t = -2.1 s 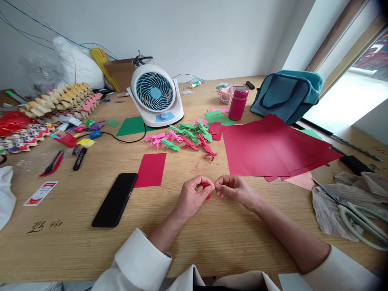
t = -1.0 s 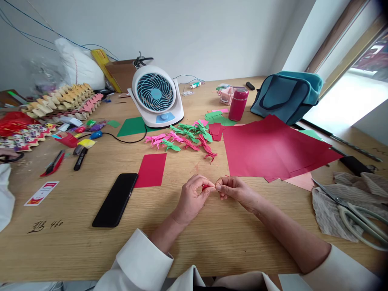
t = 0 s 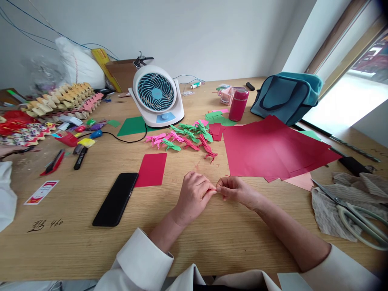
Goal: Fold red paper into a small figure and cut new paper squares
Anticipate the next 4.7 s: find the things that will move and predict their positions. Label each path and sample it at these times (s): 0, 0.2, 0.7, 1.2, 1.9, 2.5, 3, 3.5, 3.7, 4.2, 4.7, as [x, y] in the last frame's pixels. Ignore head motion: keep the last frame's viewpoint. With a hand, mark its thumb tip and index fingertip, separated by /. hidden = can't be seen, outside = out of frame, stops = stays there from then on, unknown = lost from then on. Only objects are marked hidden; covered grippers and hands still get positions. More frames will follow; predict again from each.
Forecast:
small red folded paper figure: [209, 191] [210, 191] [209, 189] [209, 190] [209, 190] [209, 193] [205, 186] [211, 185] [212, 183] [212, 187] [212, 182]
left hand: [215, 189]/[214, 192] [215, 190]/[213, 193] [212, 188]/[211, 191] [214, 189]/[211, 193] [213, 190]/[211, 192] [214, 193]/[211, 195] [212, 184]/[211, 188] [213, 184]/[209, 172] [210, 182]/[209, 183] [210, 186]/[213, 187] [209, 184]/[209, 184]
right hand: [214, 188]/[219, 194] [213, 190]/[219, 194] [217, 187]/[216, 188] [218, 189]/[216, 191] [218, 189]/[217, 191] [218, 192]/[218, 197] [217, 187]/[215, 183] [212, 186]/[216, 191] [216, 184]/[219, 189] [221, 188]/[217, 189] [216, 186]/[215, 184]

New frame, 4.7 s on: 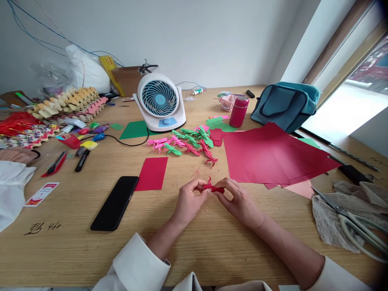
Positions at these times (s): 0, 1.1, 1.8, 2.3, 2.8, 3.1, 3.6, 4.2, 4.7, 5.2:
small red folded paper figure: [213, 188] [228, 173] [236, 166] [233, 170] [234, 172] [234, 172] [233, 172] [234, 172] [237, 172] [224, 180]
small red folded paper figure: [211, 158] [211, 158] [212, 162] [216, 166] [218, 168] [218, 168] [219, 169] [221, 168] [223, 168] [220, 179]
left hand: [209, 189]/[210, 189] [205, 163]/[209, 159] [212, 163]/[216, 163] [219, 171]/[221, 166] [221, 172]/[223, 168] [220, 172]/[222, 167] [221, 172]/[222, 167] [223, 171]/[225, 167] [224, 170]/[228, 166] [210, 184]/[221, 181]
right hand: [217, 192]/[215, 190] [232, 176]/[229, 173] [237, 169]/[235, 167] [232, 174]/[232, 169] [233, 175]/[232, 170] [233, 175]/[231, 171] [233, 175]/[231, 171] [233, 175]/[230, 170] [235, 174]/[233, 171] [231, 190]/[226, 187]

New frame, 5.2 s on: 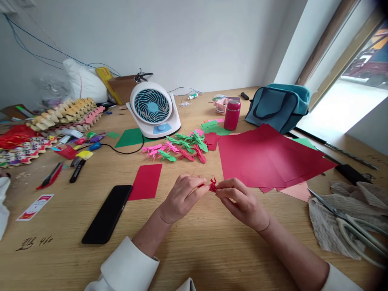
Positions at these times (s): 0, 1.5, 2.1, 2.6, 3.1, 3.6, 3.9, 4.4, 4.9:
right hand: [222, 197]/[215, 195] [214, 189]/[215, 181] [215, 184]/[217, 182] [214, 186]/[214, 184] [214, 193]/[215, 187] [216, 194]/[216, 191] stops

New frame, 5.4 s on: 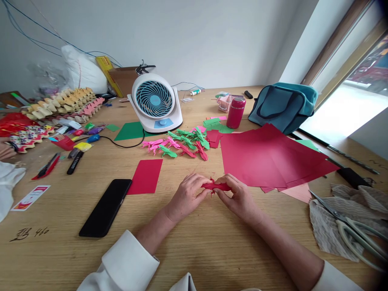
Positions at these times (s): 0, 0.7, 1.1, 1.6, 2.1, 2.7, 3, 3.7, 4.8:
small red folded paper figure: [222, 187] [221, 188] [221, 187] [220, 189] [220, 197] [221, 194] [223, 187] [221, 183] [218, 183]
right hand: [217, 189]/[216, 187] [217, 191]/[216, 188] [218, 190]/[215, 187] [215, 190]/[217, 189] [214, 197]/[212, 186] [221, 195]/[215, 192] [220, 190]/[216, 186] [219, 185]/[215, 178] [218, 187]/[211, 178]

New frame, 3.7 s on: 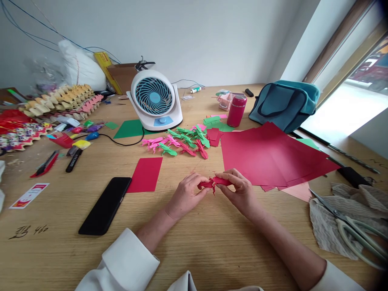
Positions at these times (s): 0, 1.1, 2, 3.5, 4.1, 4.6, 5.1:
right hand: [219, 184]/[215, 176] [218, 185]/[211, 177] [219, 186]/[210, 179] [218, 186]/[215, 185] [215, 186]/[215, 184] [218, 189]/[213, 183] [215, 189]/[214, 186]

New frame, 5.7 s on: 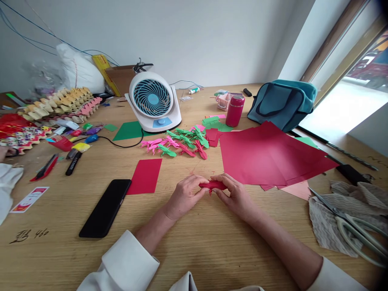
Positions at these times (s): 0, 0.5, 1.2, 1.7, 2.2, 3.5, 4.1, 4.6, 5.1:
small red folded paper figure: [218, 185] [218, 186] [217, 187] [218, 186] [218, 187] [213, 187] [212, 186] [221, 161] [217, 149]
small red folded paper figure: [205, 185] [205, 185] [207, 186] [207, 186] [207, 187] [206, 187] [206, 185] [216, 158] [213, 148]
left hand: [207, 187]/[211, 184] [208, 187]/[211, 185] [208, 188]/[212, 184] [209, 188]/[211, 184] [209, 188]/[212, 184] [193, 175]/[197, 172] [189, 175]/[193, 174] [184, 174]/[188, 174] [185, 175]/[189, 175]
right hand: [215, 189]/[210, 181] [215, 190]/[214, 186] [216, 190]/[208, 182] [215, 189]/[213, 187] [214, 189]/[211, 188] [219, 183]/[215, 179] [212, 188]/[209, 184] [216, 161]/[217, 159] [213, 150]/[215, 149]

